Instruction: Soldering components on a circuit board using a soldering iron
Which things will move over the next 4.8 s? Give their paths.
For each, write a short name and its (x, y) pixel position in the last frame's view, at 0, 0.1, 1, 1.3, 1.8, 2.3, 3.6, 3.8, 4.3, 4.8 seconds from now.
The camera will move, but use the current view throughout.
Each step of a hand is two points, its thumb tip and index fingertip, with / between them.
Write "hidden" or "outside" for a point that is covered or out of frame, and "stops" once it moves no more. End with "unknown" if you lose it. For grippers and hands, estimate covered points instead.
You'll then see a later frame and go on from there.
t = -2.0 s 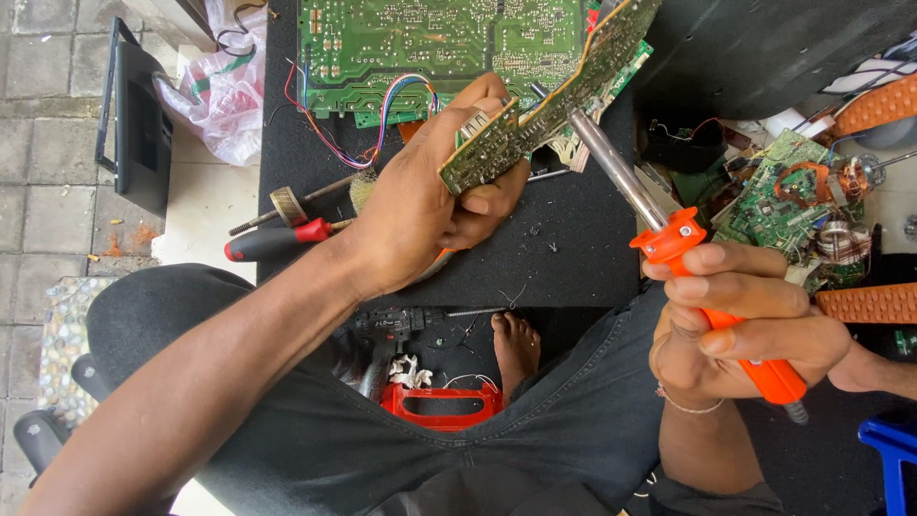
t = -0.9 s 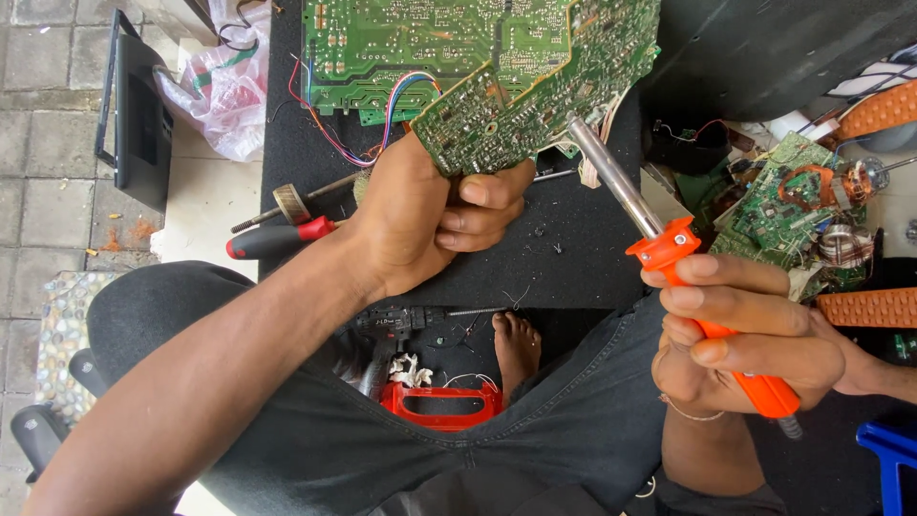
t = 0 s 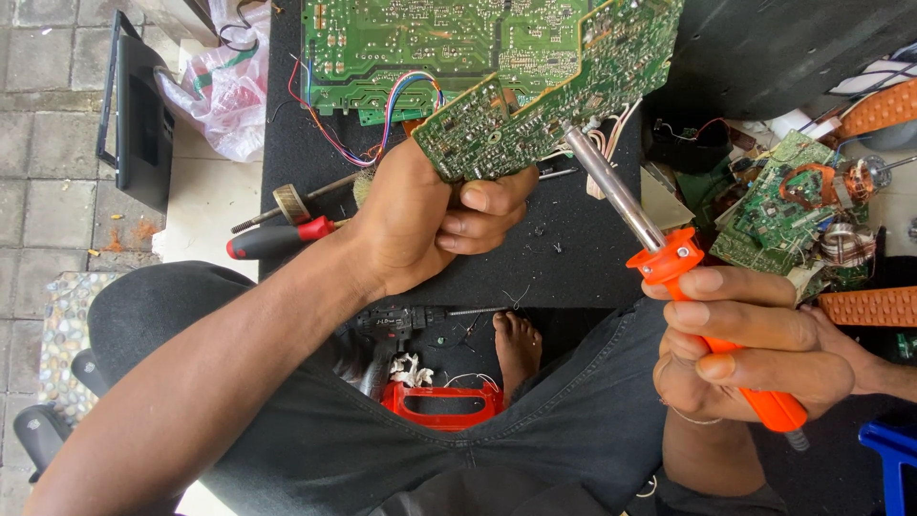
notched green and tan circuit board: (562, 103) (560, 104) (573, 115) (578, 119) (640, 113) (649, 131) (584, 126) (584, 123) (583, 117) (576, 111)
orange-handled soldering iron: (679, 275) (679, 276) (702, 278) (708, 280) (720, 281) (746, 274) (717, 279) (726, 271) (734, 263) (750, 245)
left hand: (511, 141)/(484, 174) (503, 157)/(484, 173) (517, 115)/(473, 193) (515, 112)/(502, 160) (519, 128)/(504, 179) (518, 166)/(506, 192) (520, 123)/(501, 169) (518, 126)/(501, 170) (521, 127)/(500, 161) (512, 121)/(498, 160)
right hand: (695, 333)/(741, 363) (681, 334)/(725, 360) (729, 317)/(781, 355) (735, 317)/(792, 359) (744, 333)/(793, 365) (774, 326)/(806, 353) (749, 325)/(798, 354) (762, 315)/(807, 335) (748, 297)/(815, 298) (764, 284)/(839, 294)

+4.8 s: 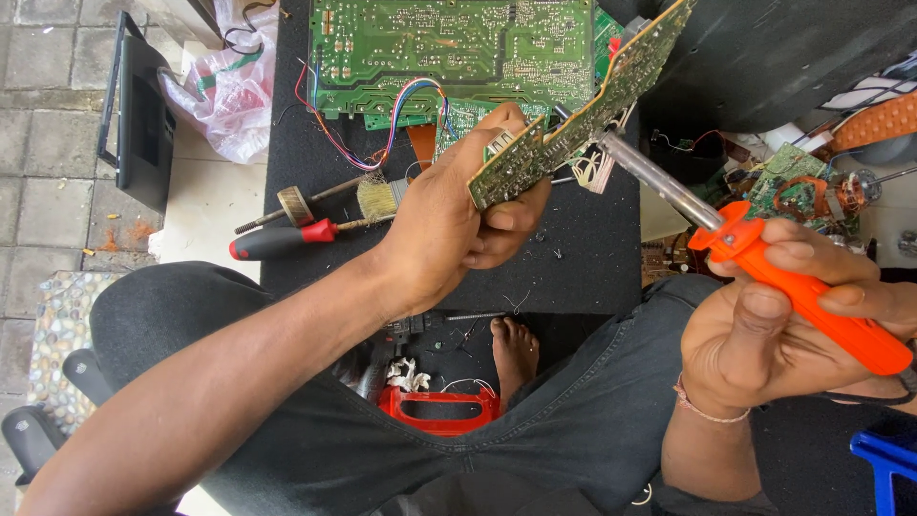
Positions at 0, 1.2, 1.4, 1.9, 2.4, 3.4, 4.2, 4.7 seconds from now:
notched green and tan circuit board: (587, 120) (596, 149) (587, 144) (578, 132) (578, 133) (599, 138) (557, 134) (555, 120)
orange-handled soldering iron: (752, 254) (746, 267) (723, 273) (712, 269) (700, 274) (707, 323) (712, 296) (710, 302)
left hand: (524, 129)/(510, 167) (523, 156)/(508, 179) (523, 136)/(503, 192) (527, 132)/(497, 207) (524, 138)/(504, 199) (535, 133)/(494, 225) (492, 136)/(458, 230) (494, 190)/(472, 201)
right hand: (766, 292)/(838, 303) (758, 294)/(789, 289) (727, 292)/(764, 295) (721, 319)/(785, 336) (771, 308)/(764, 308) (711, 415)/(755, 425) (722, 341)/(799, 387) (716, 359)/(789, 399)

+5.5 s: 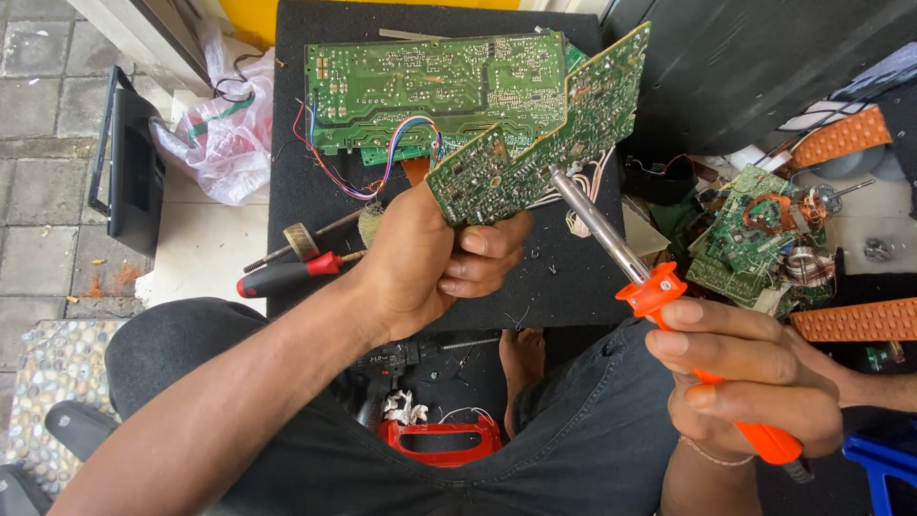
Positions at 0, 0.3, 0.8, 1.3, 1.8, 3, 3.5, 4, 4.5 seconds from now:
notched green and tan circuit board: (549, 149) (549, 151) (569, 153) (565, 152) (547, 149) stops
orange-handled soldering iron: (666, 312) (657, 312) (690, 308) (683, 303) (657, 304) (659, 305) (663, 291) (680, 294) (670, 292)
left hand: (500, 201)/(478, 224) (497, 170)/(476, 229) (514, 171)/(494, 213) (504, 169)/(489, 217) (489, 159)/(468, 233) (499, 170)/(472, 234) (492, 171)/(473, 219) (492, 170)/(475, 210) (490, 161)/(471, 223)
right hand: (693, 361)/(731, 384) (672, 379)/(703, 396) (700, 372)/(767, 387) (680, 345)/(752, 374) (682, 357)/(703, 392) (673, 386)/(713, 384) (666, 352)/(713, 365) (671, 355)/(738, 371) (662, 355)/(724, 368)

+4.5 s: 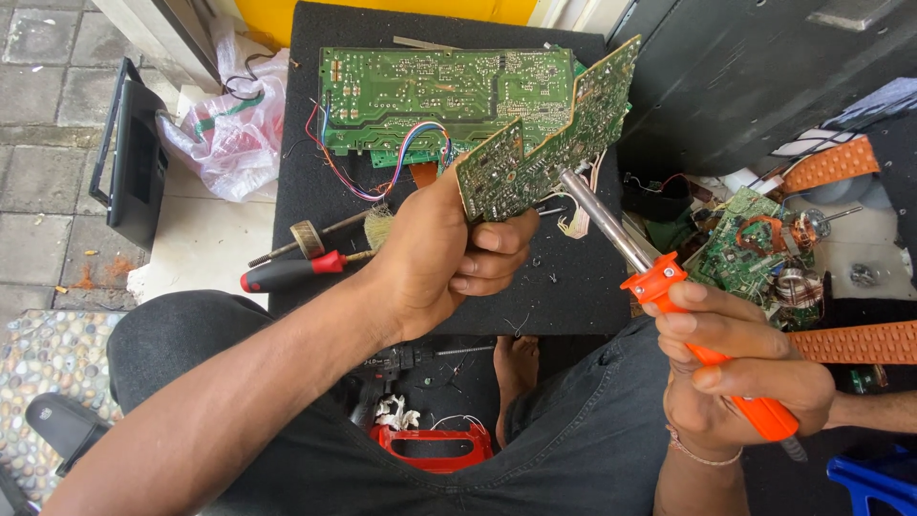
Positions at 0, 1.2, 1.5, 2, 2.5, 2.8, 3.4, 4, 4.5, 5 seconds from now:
notched green and tan circuit board: (556, 149) (567, 154) (576, 154) (583, 158) (564, 150) (557, 146) (553, 147) (562, 147) (568, 157) (553, 147)
orange-handled soldering iron: (671, 298) (673, 305) (684, 307) (707, 302) (672, 300) (656, 301) (631, 305) (637, 305) (669, 306) (711, 292)
left hand: (504, 163)/(483, 222) (513, 174)/(489, 230) (519, 170)/(506, 211) (523, 171)/(513, 217) (510, 170)/(485, 234) (503, 163)/(483, 234) (501, 163)/(477, 229) (504, 176)/(507, 200) (507, 168)/(498, 212) (497, 169)/(468, 220)
right hand: (662, 359)/(722, 374) (680, 355)/(736, 382) (682, 345)/(750, 384) (719, 333)/(792, 373) (659, 350)/(724, 377) (667, 373)/(704, 382) (630, 377)/(643, 395) (649, 370)/(665, 389) (675, 363)/(714, 379) (703, 336)/(767, 374)

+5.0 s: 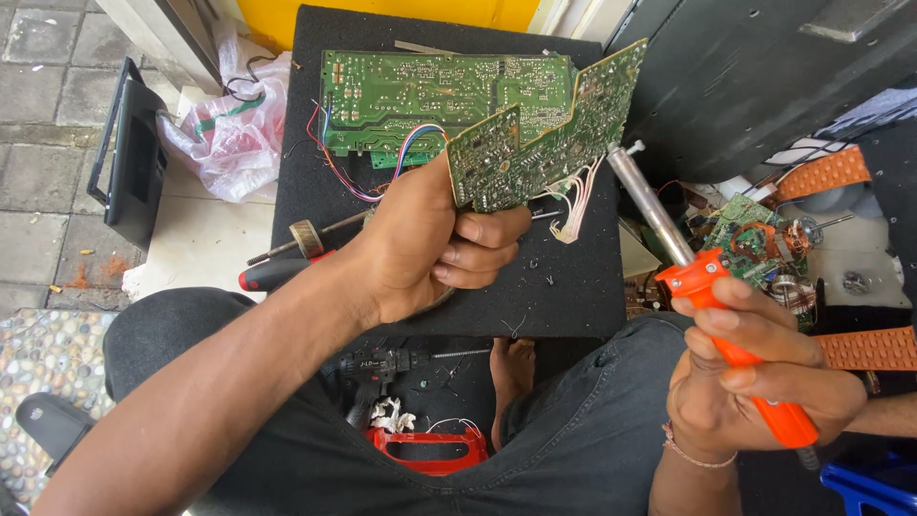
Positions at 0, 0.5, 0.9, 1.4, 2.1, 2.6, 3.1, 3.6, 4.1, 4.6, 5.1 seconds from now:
notched green and tan circuit board: (553, 146) (560, 148) (559, 148) (571, 154) (546, 146) stops
orange-handled soldering iron: (706, 291) (669, 305) (644, 309) (672, 300) (648, 306) (627, 308) (623, 308) (617, 306) (607, 303) (615, 307) (677, 294)
left hand: (497, 167)/(468, 217) (503, 174)/(474, 217) (501, 146)/(474, 226) (508, 162)/(481, 234) (503, 171)/(475, 215) (500, 165)/(472, 218) (495, 159)/(469, 224) (494, 160)/(470, 226) (489, 173)/(477, 229) (496, 175)/(500, 203) (488, 156)/(465, 230)
right hand: (698, 334)/(761, 372) (660, 361)/(717, 380) (647, 381)/(680, 392) (687, 352)/(715, 362) (652, 377)/(684, 392) (628, 380)/(646, 396) (619, 378)/(638, 393) (614, 377)/(632, 390) (600, 368)/(609, 381) (617, 361)/(627, 385) (690, 350)/(719, 382)

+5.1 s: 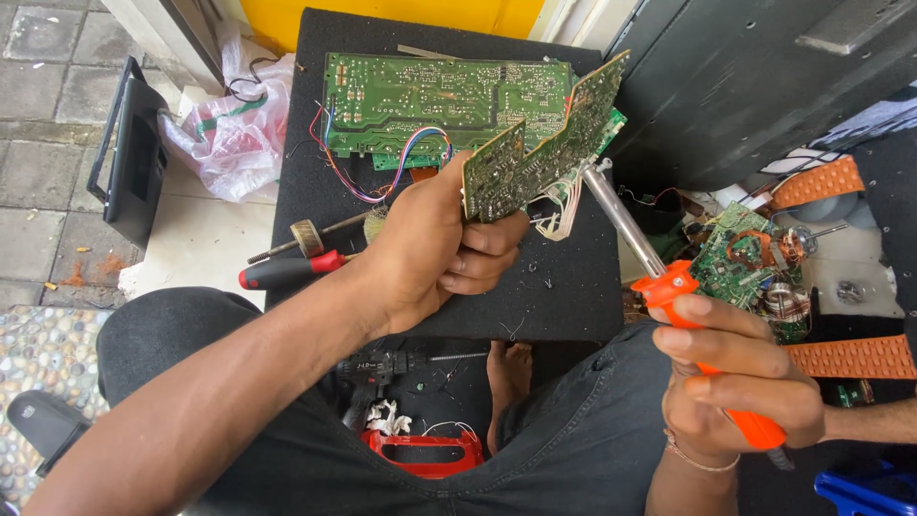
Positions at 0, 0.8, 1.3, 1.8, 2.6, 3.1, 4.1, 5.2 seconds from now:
notched green and tan circuit board: (552, 152) (556, 156) (563, 160) (570, 159) (556, 153) (565, 160) (559, 169) (573, 169)
orange-handled soldering iron: (676, 298) (651, 305) (657, 305) (658, 308) (696, 311) (672, 317) (659, 313) (667, 331)
left hand: (494, 158)/(469, 231) (496, 159)/(474, 231) (507, 178)/(506, 203) (511, 178)/(507, 206) (502, 163)/(470, 219) (506, 191)/(468, 233) (508, 206)/(463, 235) (502, 152)/(462, 243)
right hand: (688, 354)/(717, 386) (659, 370)/(698, 390) (650, 352)/(699, 377) (657, 370)/(704, 382) (703, 349)/(760, 387) (679, 366)/(734, 407) (668, 374)/(702, 399) (696, 396)/(714, 420)

